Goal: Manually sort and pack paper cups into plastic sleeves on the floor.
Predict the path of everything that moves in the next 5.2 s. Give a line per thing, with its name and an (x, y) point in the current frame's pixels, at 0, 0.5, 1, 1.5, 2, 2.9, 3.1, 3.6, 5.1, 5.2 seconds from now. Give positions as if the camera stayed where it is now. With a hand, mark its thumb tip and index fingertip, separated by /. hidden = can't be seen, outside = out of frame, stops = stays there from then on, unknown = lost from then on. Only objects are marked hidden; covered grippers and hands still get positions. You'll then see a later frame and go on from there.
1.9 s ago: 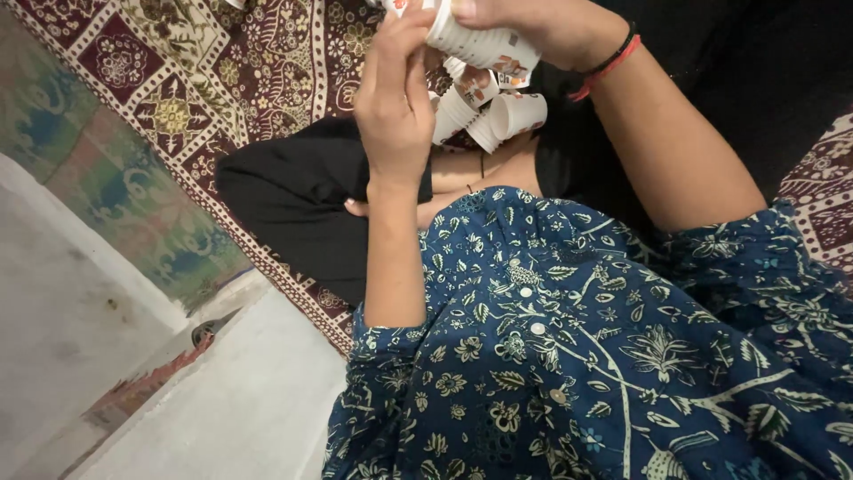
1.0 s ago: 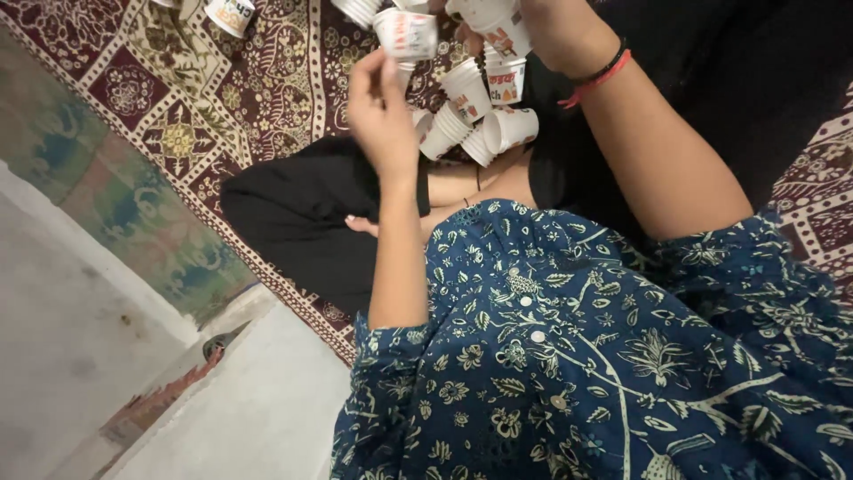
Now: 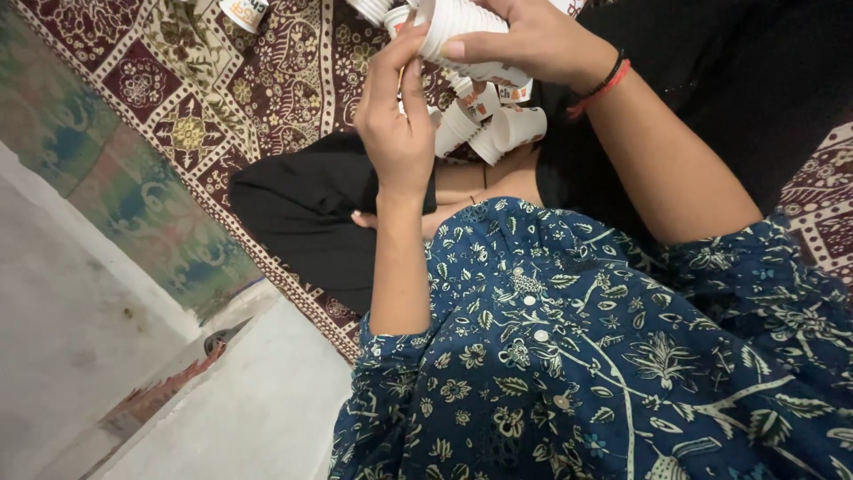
tall stack of white paper cups: (473, 37) (502, 21) (472, 35) (474, 66) (477, 43) (472, 36) (474, 31) (488, 28) (463, 48) (463, 49)
white paper cup with red and black lettering: (400, 20) (401, 32) (393, 49) (413, 53) (393, 30) hidden hidden hidden hidden hidden
left hand: (415, 60)/(421, 38) (379, 50)/(371, 19) (400, 67)/(390, 57) (406, 61)/(412, 54) (370, 54)/(371, 46) (410, 58)/(415, 42) (412, 52)/(417, 37) (449, 63)/(436, 48) (403, 65)/(416, 31) (404, 65)/(416, 31)
right hand: (453, 53)/(437, 26) outside/(467, 6) (449, 29)/(443, 33) (438, 88)/(413, 53) (445, 60)/(424, 13) (451, 49)/(446, 35) (453, 43)/(451, 28) (464, 7)/(456, 9) (438, 72)/(421, 28) (438, 72)/(417, 20)

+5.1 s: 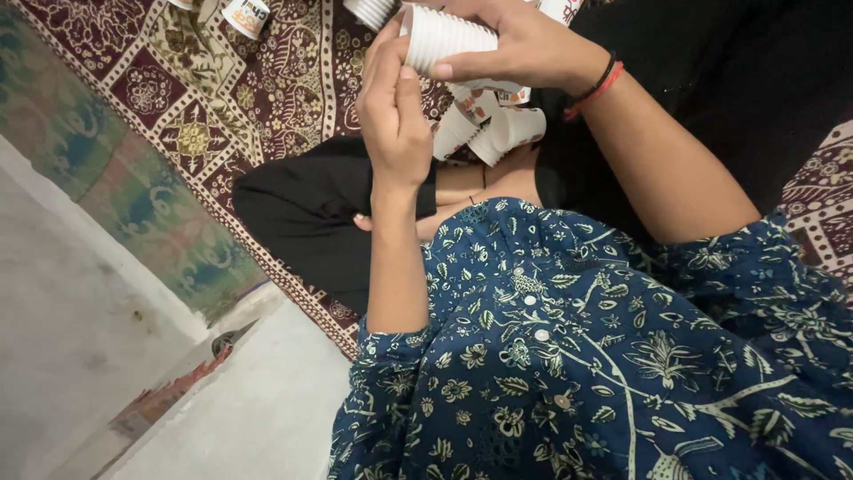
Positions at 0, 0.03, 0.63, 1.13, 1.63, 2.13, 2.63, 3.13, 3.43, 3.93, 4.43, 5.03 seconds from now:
tall stack of white paper cups: (464, 51) (463, 51) hidden hidden outside (475, 29) (474, 30) (473, 31) (472, 32) (469, 32) (469, 36) (468, 39)
white paper cup with red and black lettering: hidden hidden hidden hidden (398, 3) (401, 12) (407, 18) (417, 20) hidden hidden hidden hidden
left hand: (404, 67)/(417, 34) (405, 67)/(417, 34) (391, 58)/(395, 29) (429, 2)/outside (379, 23)/(373, 0) (383, 38)/(378, 12) (391, 40)/(392, 12) (400, 41)/(404, 12) (403, 41)/(406, 13) (402, 42)/(406, 13) (404, 45)/(405, 16) (370, 55)/(359, 20)

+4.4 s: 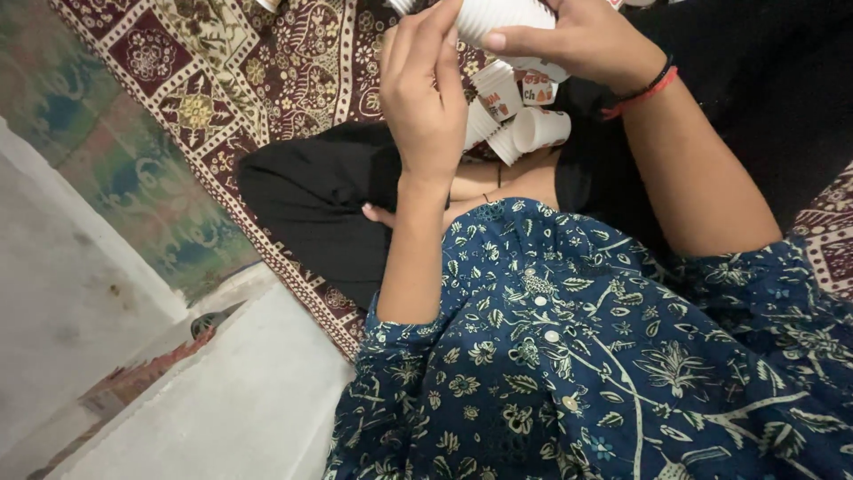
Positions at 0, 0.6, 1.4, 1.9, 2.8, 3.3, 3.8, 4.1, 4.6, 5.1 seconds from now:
tall stack of white paper cups: (513, 29) (510, 33) (504, 34) (509, 39) (524, 47) (517, 58) (541, 41) (540, 33) (547, 3) outside
white paper cup with orange chai print: (268, 4) (268, 4) outside (449, 15) hidden hidden hidden hidden hidden hidden
left hand: (449, 32)/(454, 2) (408, 40)/(400, 2) (336, 20)/outside (437, 31)/outside (465, 27)/outside (273, 22)/(269, 13) (248, 12)/(244, 19) outside/(292, 0) outside outside
right hand: (493, 45)/(487, 18) (491, 56)/outside (491, 40)/outside (488, 53)/outside (496, 60)/outside (498, 58)/outside (533, 34)/outside (531, 37)/outside (517, 36)/outside (514, 19)/outside

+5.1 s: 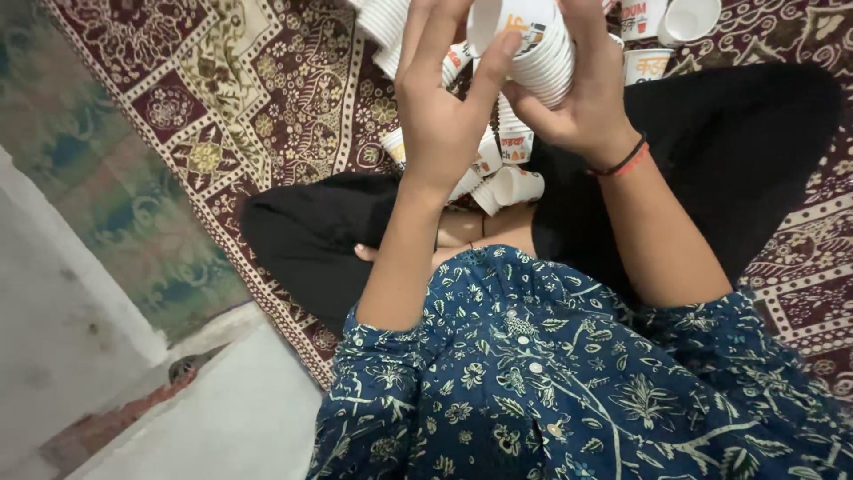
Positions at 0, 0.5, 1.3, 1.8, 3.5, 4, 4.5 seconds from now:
tall stack of white paper cups: (544, 64) (544, 51) (540, 39) (544, 33) (529, 53) hidden hidden
white paper cup with orange chai print: (509, 27) (525, 19) hidden hidden hidden hidden hidden
white printed paper cup: hidden hidden hidden hidden hidden (530, 63) (478, 20)
left hand: (513, 41)/(488, 3) (528, 53)/outside (473, 64)/(461, 23) (479, 66)/(473, 67) (475, 72)/(500, 6) (477, 58)/(463, 22) (470, 34)/(444, 15)
right hand: (509, 80)/outside (505, 71)/outside (515, 63)/outside (517, 62)/outside (514, 82)/(532, 9) unknown

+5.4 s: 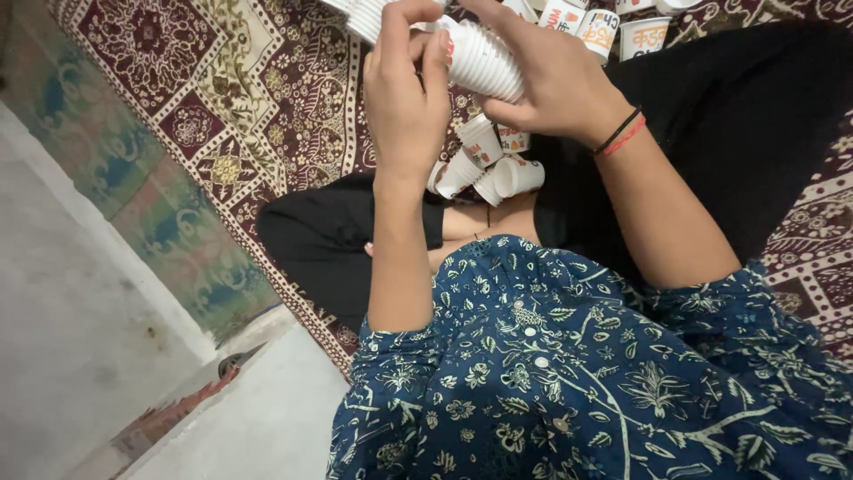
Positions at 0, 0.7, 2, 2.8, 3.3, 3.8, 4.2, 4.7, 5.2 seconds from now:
tall stack of white paper cups: (490, 69) (496, 71) (510, 101) (478, 81) (471, 82) (475, 78) (496, 84) (514, 100) (508, 99)
white paper cup with red lettering: hidden hidden hidden (433, 50) (442, 69) hidden hidden hidden hidden
left hand: (441, 34)/(433, 12) (465, 37)/(465, 14) unknown
right hand: (488, 101)/outside (485, 103)/(472, 8) (500, 123)/(502, 38) (478, 115)/(468, 22) (471, 119)/(458, 28) (477, 119)/(462, 44) (486, 127)/(467, 62) (516, 148)/(510, 81) (524, 135)/(514, 83)

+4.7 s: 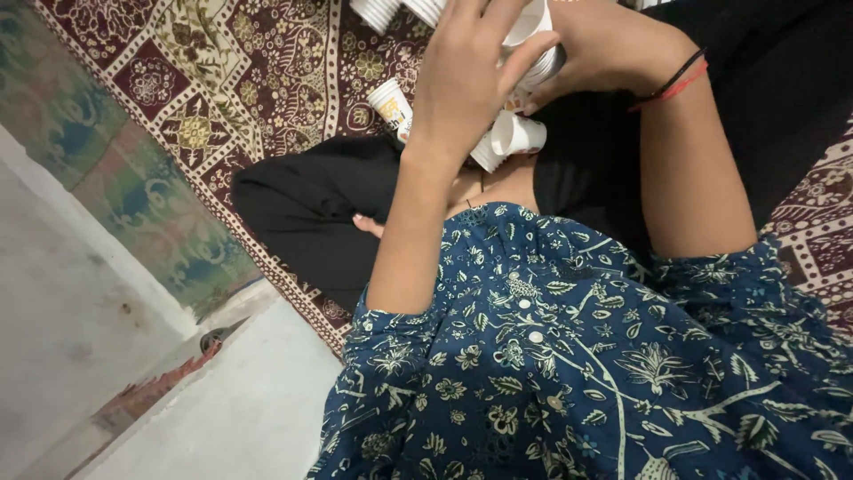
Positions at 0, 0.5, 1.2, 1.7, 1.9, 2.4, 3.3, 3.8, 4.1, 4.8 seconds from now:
tall stack of white paper cups: (538, 53) (531, 53) (527, 33) (540, 32) (542, 34) (539, 34) (532, 37) (528, 34) (526, 35) (522, 38)
left hand: (552, 39)/outside (522, 20)/outside (475, 70)/(446, 13) (546, 135)/(509, 79) (546, 131)/(513, 79) (543, 133)/(513, 76) (539, 136)/(510, 70) (538, 137)/(508, 68) (541, 138)/(507, 64) (541, 141)/(504, 62)
right hand: (532, 111)/(533, 34) (540, 97)/(536, 36) (526, 101)/outside (538, 112)/outside (541, 107)/outside (539, 108)/outside (532, 118)/outside (531, 122)/outside (531, 123)/outside (527, 123)/outside

